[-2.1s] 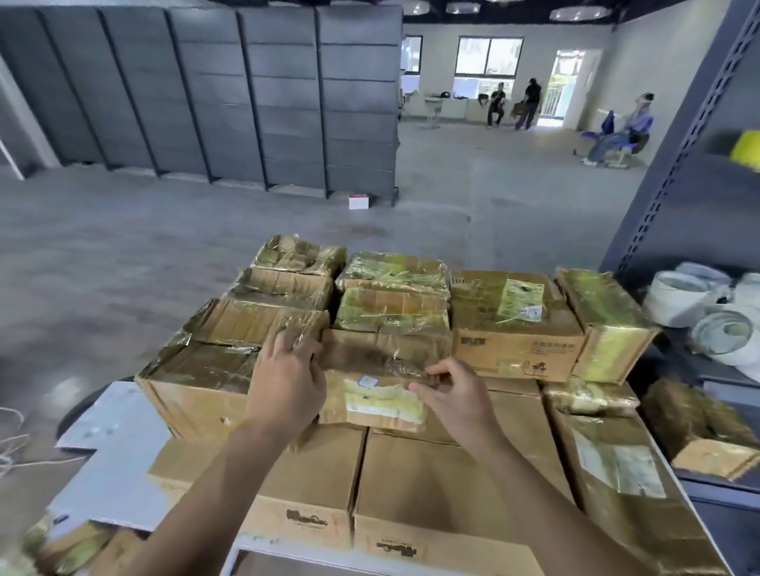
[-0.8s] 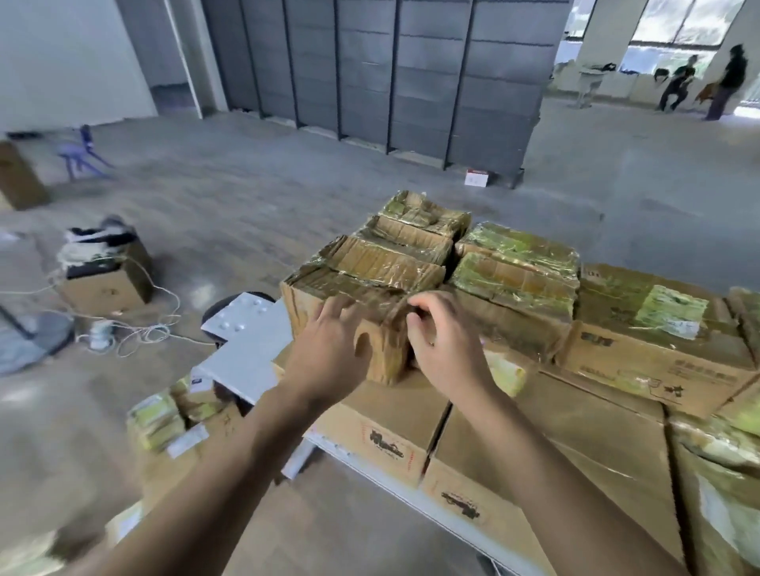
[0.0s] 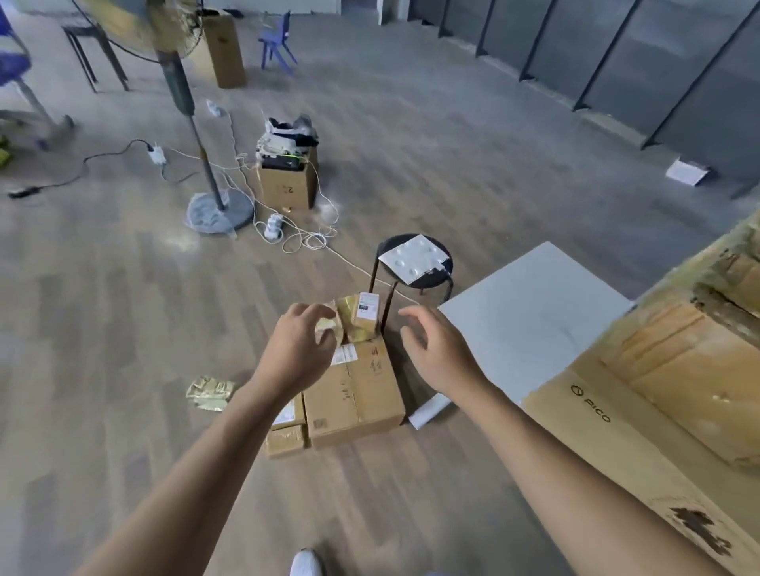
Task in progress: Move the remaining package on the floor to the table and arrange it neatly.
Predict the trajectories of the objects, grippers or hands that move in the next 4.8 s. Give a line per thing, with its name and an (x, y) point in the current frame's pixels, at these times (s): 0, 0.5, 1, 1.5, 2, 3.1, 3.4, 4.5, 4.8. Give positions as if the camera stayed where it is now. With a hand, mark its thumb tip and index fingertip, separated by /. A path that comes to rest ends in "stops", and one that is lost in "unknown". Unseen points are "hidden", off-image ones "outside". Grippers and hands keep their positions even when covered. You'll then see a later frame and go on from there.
crumpled taped box with yellow-green label: (328, 325) (328, 325) (328, 325) (315, 330) (326, 285) outside outside outside outside
left hand: (330, 332)/(334, 316) (297, 304)/(299, 300) (311, 324)/(313, 323) (305, 332)/(300, 326) (297, 274)/(307, 254) outside outside outside outside
right hand: (405, 327)/(399, 313) (346, 292)/(345, 287) (334, 317)/(342, 313) (324, 325)/(324, 330) (332, 267)/(327, 274) unknown

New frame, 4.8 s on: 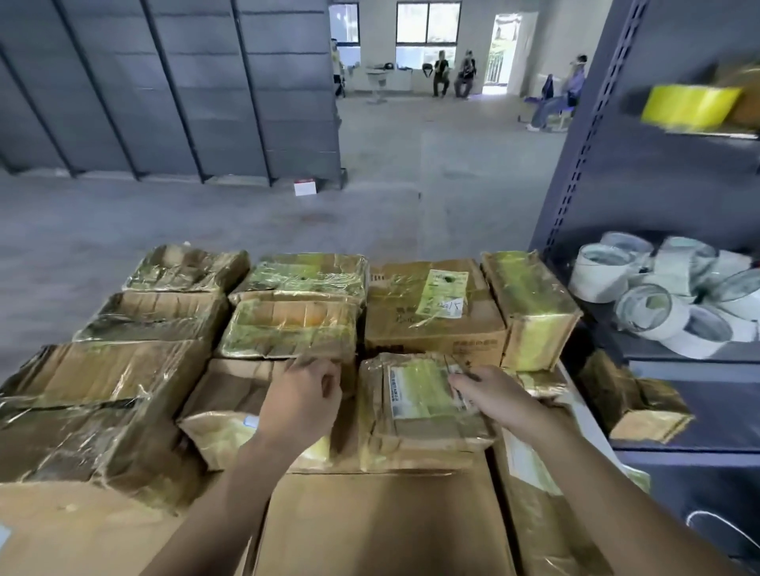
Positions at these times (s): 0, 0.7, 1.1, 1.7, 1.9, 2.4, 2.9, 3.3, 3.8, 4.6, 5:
crumpled taped box with yellow-green label: (420, 406) (407, 400) (398, 398) (403, 395) (407, 404) (388, 412) (409, 404) (401, 391) (392, 393) (536, 400) (572, 385)
left hand: (329, 379)/(339, 384) (366, 415)/(366, 411) (362, 408)/(355, 374) (345, 430)/(345, 374) (344, 435)/(338, 381) (341, 462)/(344, 374) (358, 435)/(343, 380) (364, 416)/(349, 384) (343, 397)/(340, 378) (501, 424)/(497, 391) (550, 408)/(531, 378)
right hand: (448, 374)/(463, 399) (440, 431)/(452, 391) (423, 434)/(432, 367) (435, 424)/(438, 367) (442, 436)/(442, 378) (423, 443)/(426, 388) (447, 438)/(446, 386) (434, 423)/(442, 369) (434, 412)/(437, 370) (583, 425)/(585, 401) (606, 408)/(607, 381)

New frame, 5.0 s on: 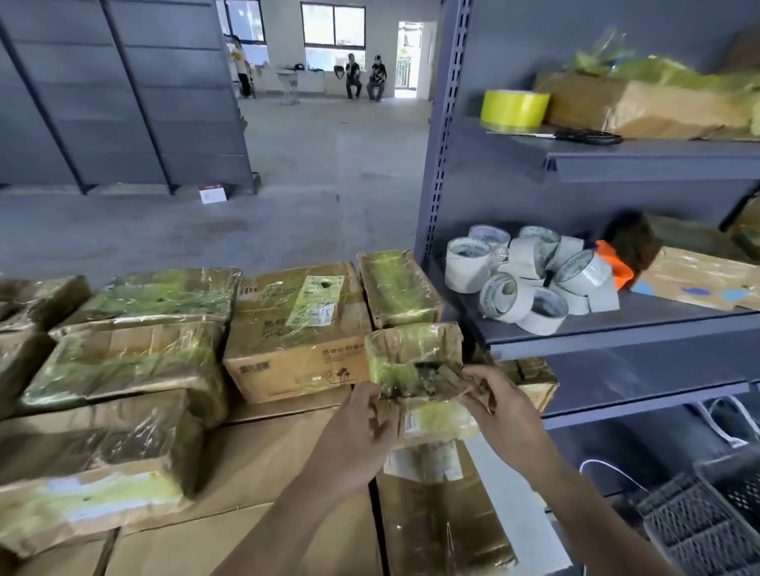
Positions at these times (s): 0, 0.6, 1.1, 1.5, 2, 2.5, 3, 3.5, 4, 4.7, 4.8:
crumpled taped box with yellow-green label: (422, 381) (418, 384) (400, 402) (404, 397) (404, 398) (410, 389) stops
left hand: (400, 409)/(387, 379) (395, 410)/(378, 376) (375, 425)/(365, 391) (377, 423)/(367, 388) (378, 424)/(353, 387) (271, 508)/(256, 444) unknown
right hand: (461, 397)/(462, 371) (477, 397)/(477, 368) (456, 419)/(449, 406) (458, 425)/(452, 406) (475, 417)/(469, 375) (360, 471)/(349, 410) unknown

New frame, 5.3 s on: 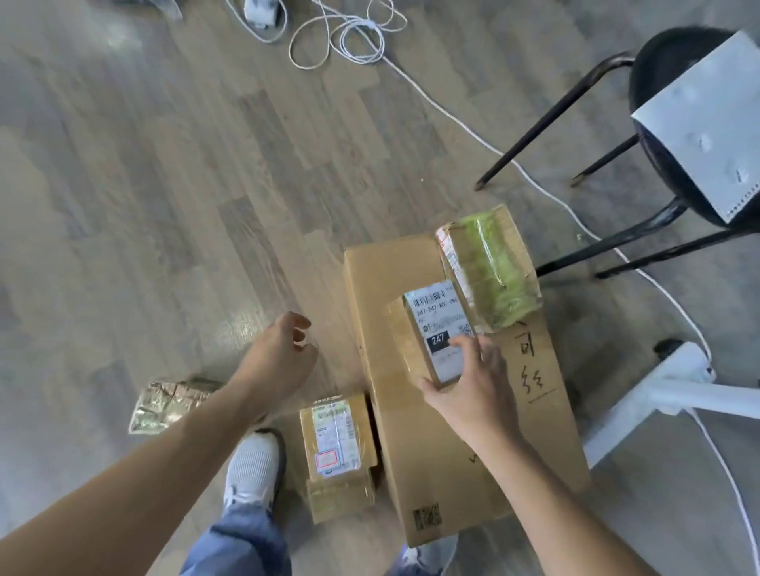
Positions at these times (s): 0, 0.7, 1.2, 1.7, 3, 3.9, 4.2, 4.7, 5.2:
small box with white 247 label: (432, 333) (416, 367) stops
shiny tape-wrapped brown parcel: (170, 405) (170, 405) (197, 409) (165, 473) hidden hidden hidden hidden hidden
left hand: (308, 342)/(308, 320) (153, 490)/(149, 456) (159, 426)/(141, 398) outside unknown
right hand: (420, 383)/(452, 344) (319, 453)/(328, 411) (201, 421)/(236, 384) (143, 554)/(233, 432) unknown

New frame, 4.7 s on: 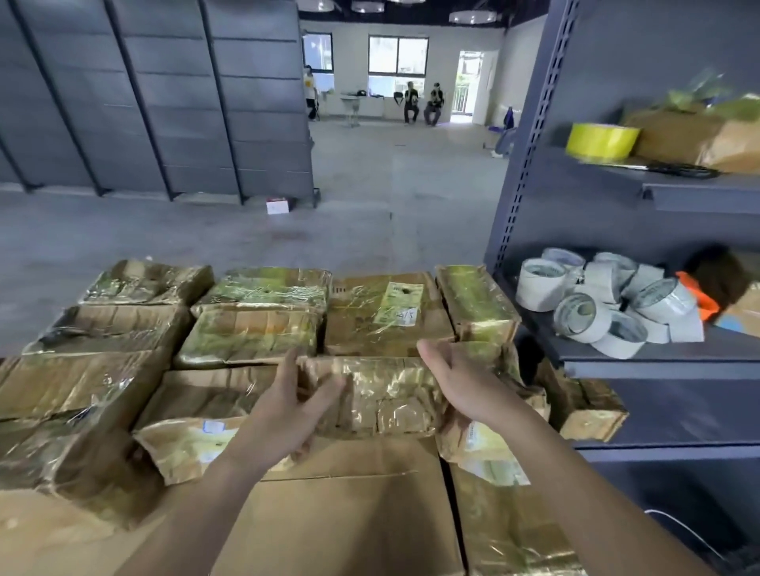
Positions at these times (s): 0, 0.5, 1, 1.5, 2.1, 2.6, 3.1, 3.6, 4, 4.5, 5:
left hand: (346, 375)/(308, 350) (338, 402)/(341, 349) (332, 406)/(340, 352) (371, 401)/(369, 346) (372, 405)/(378, 356) (210, 494)/(202, 436) outside outside outside outside outside
right hand: (419, 340)/(417, 348) (403, 349)/(420, 354) (398, 370)/(406, 360) (440, 359)/(453, 353) (418, 359)/(419, 346) (259, 421)/(257, 396) outside outside outside outside outside

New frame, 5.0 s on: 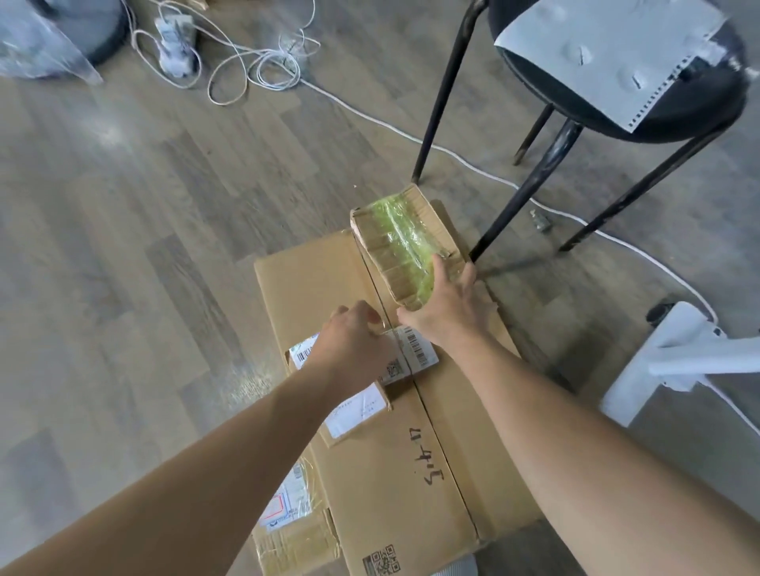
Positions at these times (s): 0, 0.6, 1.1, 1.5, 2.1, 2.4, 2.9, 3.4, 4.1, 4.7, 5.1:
green-taped box with white barcode label: (406, 247) (573, 385) hidden hidden hidden hidden hidden hidden hidden hidden hidden

